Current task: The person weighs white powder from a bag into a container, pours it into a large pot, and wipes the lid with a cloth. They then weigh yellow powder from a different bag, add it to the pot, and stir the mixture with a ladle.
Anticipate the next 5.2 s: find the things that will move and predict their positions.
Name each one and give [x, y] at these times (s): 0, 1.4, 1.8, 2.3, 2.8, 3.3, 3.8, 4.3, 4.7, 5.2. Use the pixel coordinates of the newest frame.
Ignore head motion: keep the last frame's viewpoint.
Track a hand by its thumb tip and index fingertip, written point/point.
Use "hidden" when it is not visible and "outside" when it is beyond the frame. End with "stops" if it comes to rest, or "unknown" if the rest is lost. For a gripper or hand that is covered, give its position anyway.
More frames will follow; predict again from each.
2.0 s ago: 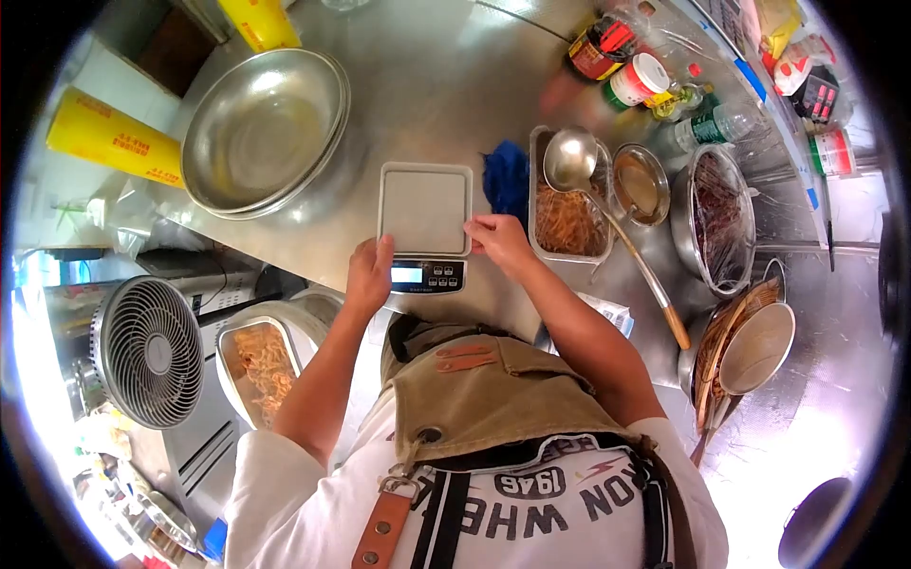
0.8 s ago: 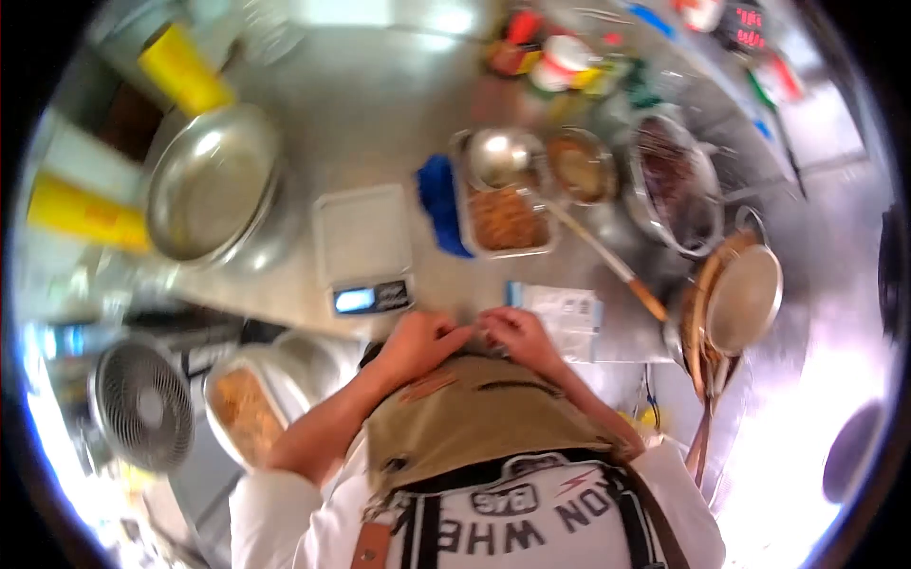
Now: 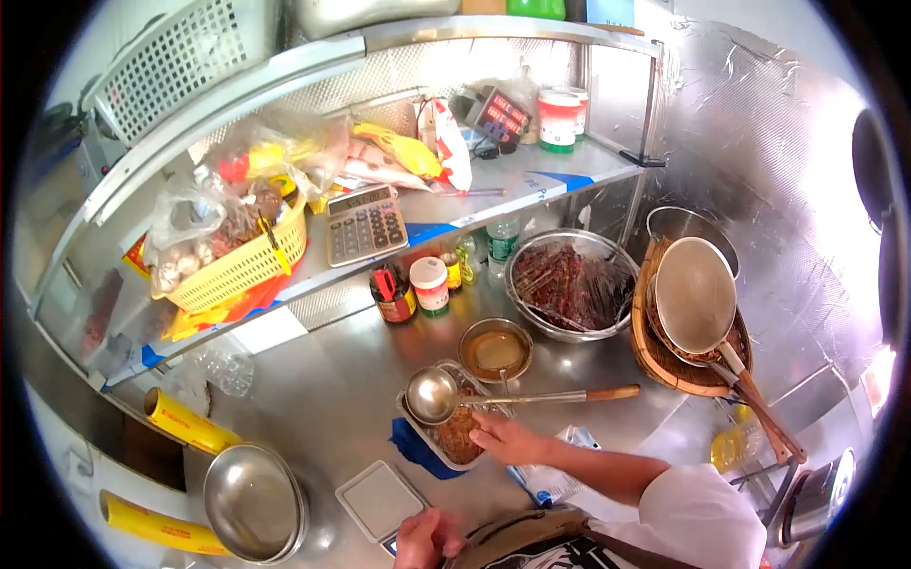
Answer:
white and red powder bag: [447, 142] [505, 120] [510, 231] [440, 500] [409, 508] [403, 508] stops
left hand: [433, 511]/[454, 519] [477, 518]/[475, 520] [462, 518]/[472, 528] [436, 514]/[441, 502] [406, 511]/[418, 502] [397, 506]/[407, 494] stops
right hand: [474, 437]/[476, 417] [503, 141]/[497, 128] [523, 249]/[522, 238] [458, 507]/[451, 501] [417, 506]/[429, 509] [408, 507]/[422, 510] [401, 505]/[417, 507] stops

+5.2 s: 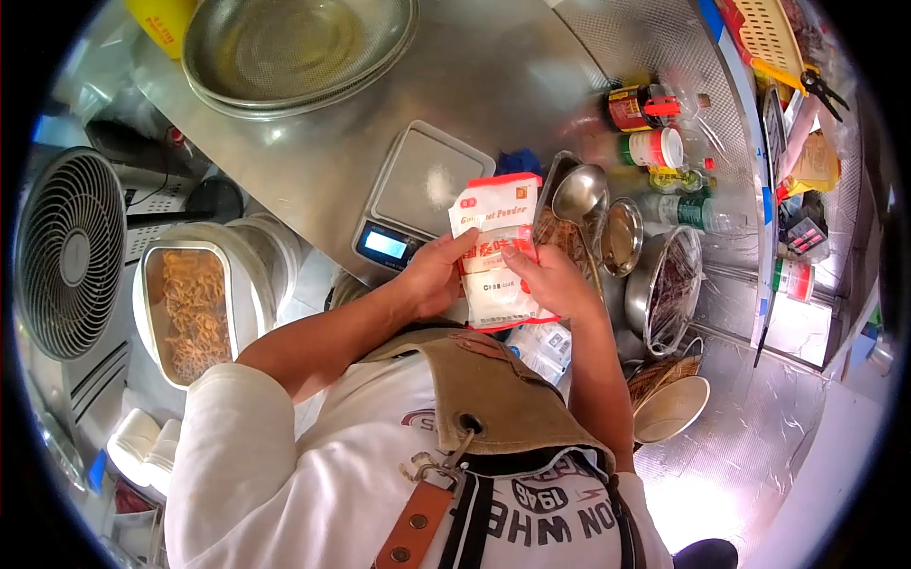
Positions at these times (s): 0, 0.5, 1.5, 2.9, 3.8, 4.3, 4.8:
white and red powder bag: [501, 252] [501, 254] [507, 256] [506, 259] [508, 258] [512, 259] [520, 262]
right hand: [506, 253]/[498, 264] [508, 253]/[500, 266] [512, 257]/[503, 267] [513, 263]/[507, 277] [514, 262]/[505, 272] [519, 267]/[509, 271] [528, 275]/[514, 277]

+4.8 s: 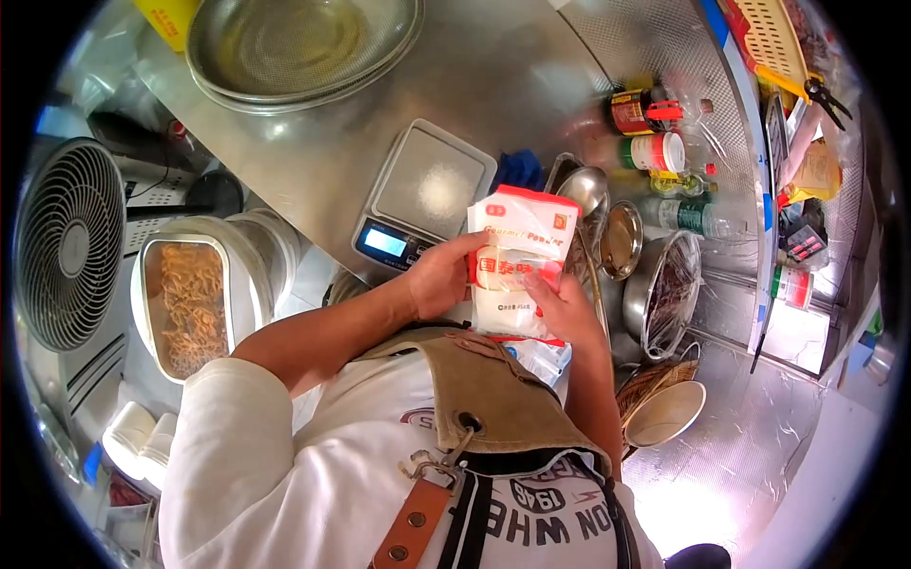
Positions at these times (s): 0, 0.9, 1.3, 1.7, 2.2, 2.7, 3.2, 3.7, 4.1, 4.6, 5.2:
white and red powder bag: [520, 263] [513, 261] [539, 261] [589, 260] [785, 324] [805, 213] [786, 215] stops
yellow and red powder bag: [816, 169] [816, 169] [816, 169] [816, 169] [816, 169] [816, 169] [833, 165] [824, 278] [626, 312] [619, 274] [529, 263]
left hand: [485, 233]/[510, 242] [478, 238]/[501, 240] [487, 256]/[505, 251] [478, 293]/[487, 270] [474, 323]/[478, 308] [473, 363]/[473, 339] [487, 374]/[490, 354] [466, 349]/[462, 327] [570, 314]/[567, 287] [598, 356]/[597, 317] [502, 268]/[490, 253]
right hand: [527, 276]/[514, 278] [519, 270]/[510, 279] [539, 286]/[531, 270] [589, 291]/[596, 262] [793, 353]/[795, 333] [803, 220]/[807, 235] [834, 192]/[834, 197] [832, 336]/[834, 320] [678, 335]/[669, 310] [536, 349]/[592, 293] [559, 318]/[539, 274]

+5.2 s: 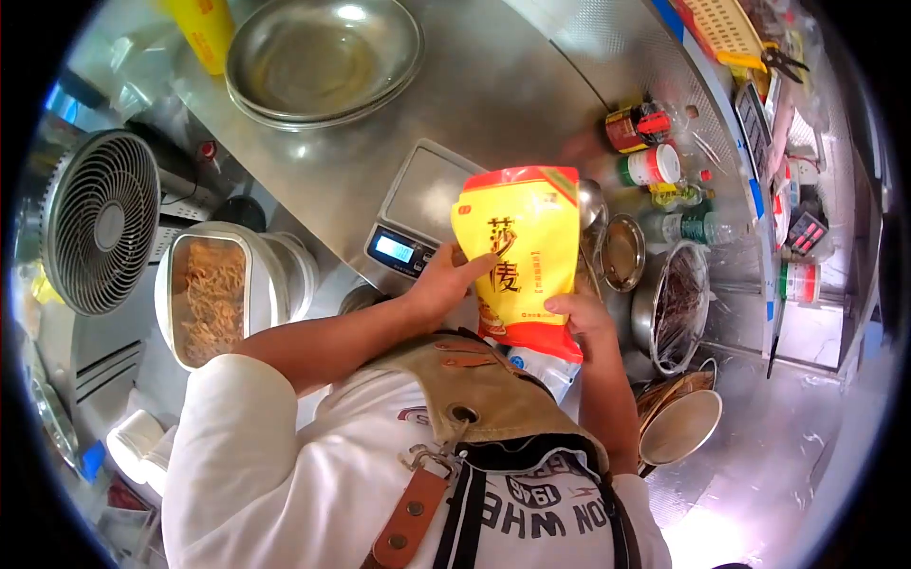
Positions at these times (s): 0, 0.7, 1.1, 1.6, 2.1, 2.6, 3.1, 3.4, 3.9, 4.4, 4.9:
left hand: [493, 258]/[485, 250] [490, 238]/[501, 242] [494, 239]/[505, 242] [491, 240]/[505, 247] [492, 243]/[503, 248] [492, 244]/[505, 251] [496, 248]/[505, 248] [504, 253]/[510, 249] stops
right hand: [550, 305]/[532, 268] [560, 272]/[536, 247] [561, 269]/[537, 251] [556, 267]/[534, 249] [557, 269]/[534, 252] [555, 270]/[535, 252] [562, 273]/[541, 251] [570, 277]/[549, 252] [563, 272]/[542, 254] stops

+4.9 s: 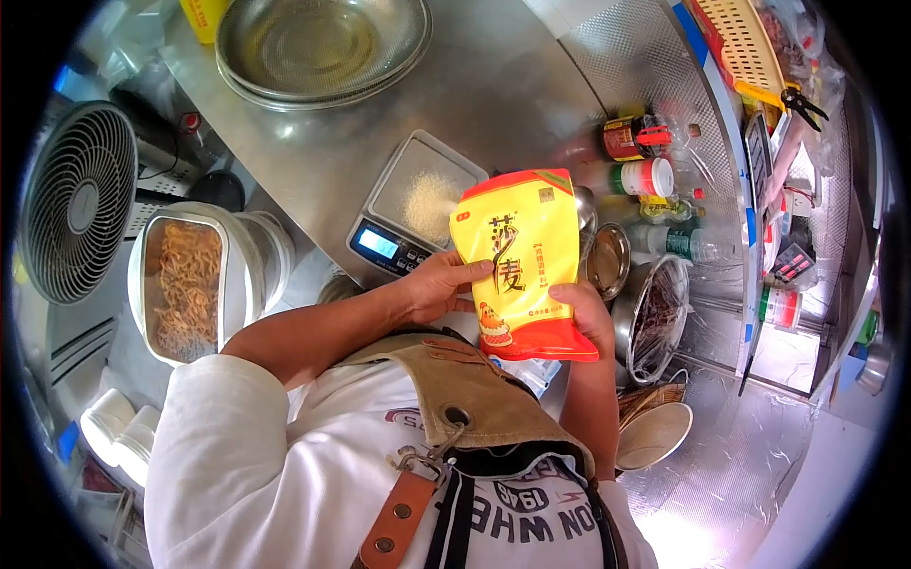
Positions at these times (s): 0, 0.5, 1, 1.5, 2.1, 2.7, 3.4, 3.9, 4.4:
yellow and red powder bag: [521, 265] [523, 266] [544, 273] [545, 279] [772, 361] [834, 245] [803, 237] hidden hidden
left hand: [492, 263]/[500, 261] [493, 265]/[502, 262] [509, 288]/[513, 270] [500, 309]/[491, 272] [443, 326]/[440, 321] [443, 348]/[432, 334] [428, 324]/[411, 317] [403, 188]/[388, 182] [397, 178]/[389, 175]
right hand: [555, 290]/[534, 265] [556, 293]/[535, 269] [573, 317]/[557, 275] [539, 314]/[540, 272] [760, 397]/[768, 375] [821, 264]/[826, 258] [792, 232]/[796, 226] [475, 249]/[476, 244] [461, 246]/[459, 237]

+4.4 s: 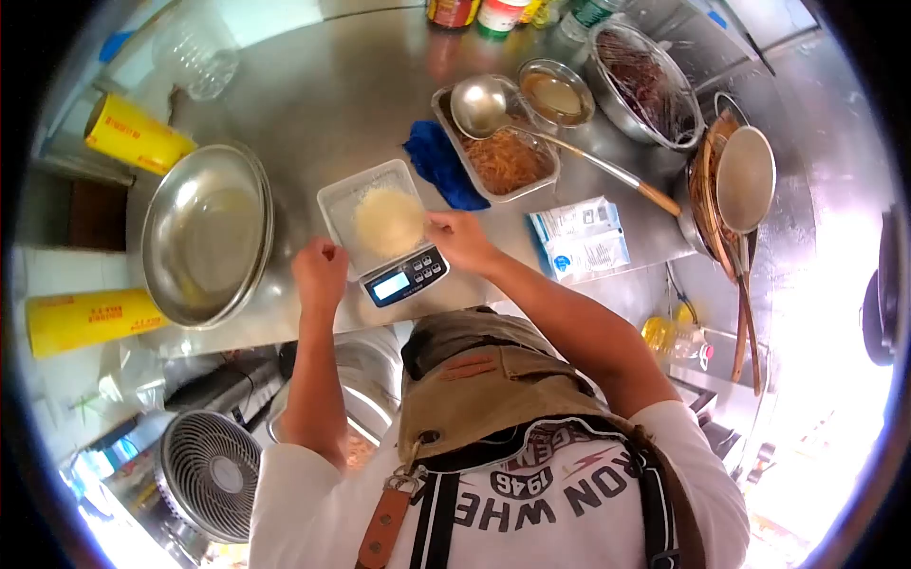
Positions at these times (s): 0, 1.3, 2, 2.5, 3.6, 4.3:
clear square plastic container: [376, 218] [687, 448] [680, 518] [690, 514] [687, 521] [640, 551]
left hand: [339, 252]/[335, 254] [700, 440]/[696, 437] [729, 475]/[731, 472] [725, 477]/[724, 479] [724, 502]/[725, 498] [663, 560]/[662, 559]
right hand: [429, 230]/[423, 223] [683, 478]/[680, 471] [685, 534]/[683, 529] [692, 532]/[691, 527] [684, 539]/[684, 534] [641, 568]/[639, 566]

